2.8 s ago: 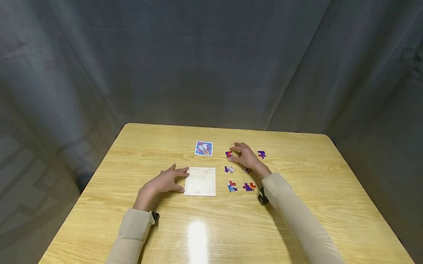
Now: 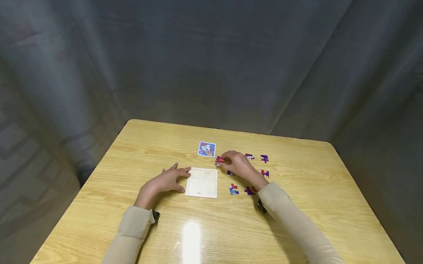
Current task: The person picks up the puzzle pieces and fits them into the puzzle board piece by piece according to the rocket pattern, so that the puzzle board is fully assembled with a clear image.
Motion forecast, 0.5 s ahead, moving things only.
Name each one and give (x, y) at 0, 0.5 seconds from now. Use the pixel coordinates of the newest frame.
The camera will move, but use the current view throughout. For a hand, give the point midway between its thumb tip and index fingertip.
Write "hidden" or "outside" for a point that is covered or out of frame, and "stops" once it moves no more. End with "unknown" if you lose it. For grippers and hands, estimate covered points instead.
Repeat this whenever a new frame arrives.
red and purple corner puzzle piece: (219, 161) (210, 165)
right hand: (223, 162) (212, 167)

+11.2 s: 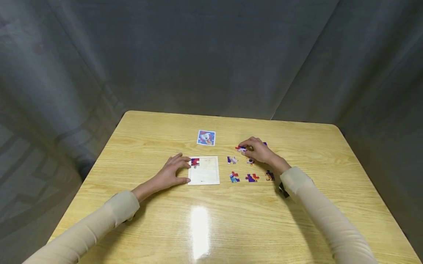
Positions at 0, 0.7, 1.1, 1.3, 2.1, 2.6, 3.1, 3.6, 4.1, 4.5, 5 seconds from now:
red, white and purple edge puzzle piece: (241, 149) (243, 149) (243, 151) (243, 150) (243, 151) (243, 151) (243, 150) (236, 151) (240, 175) stops
right hand: (243, 150) (244, 151) (244, 152) (244, 152) (247, 153) (246, 153) (245, 152) (238, 154) (237, 160) (241, 177) (243, 176)

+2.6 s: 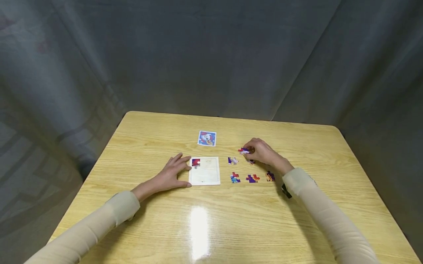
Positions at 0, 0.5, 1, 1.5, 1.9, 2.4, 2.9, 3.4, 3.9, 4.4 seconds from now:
red, white and purple edge puzzle piece: (244, 151) (243, 150) (236, 151) (241, 176) (242, 175) (241, 176) (238, 168) (232, 159) (223, 160) (217, 161)
right hand: (246, 154) (246, 153) (239, 154) (237, 161) (242, 177) (244, 177) (240, 170) (233, 161) (225, 161) (219, 163)

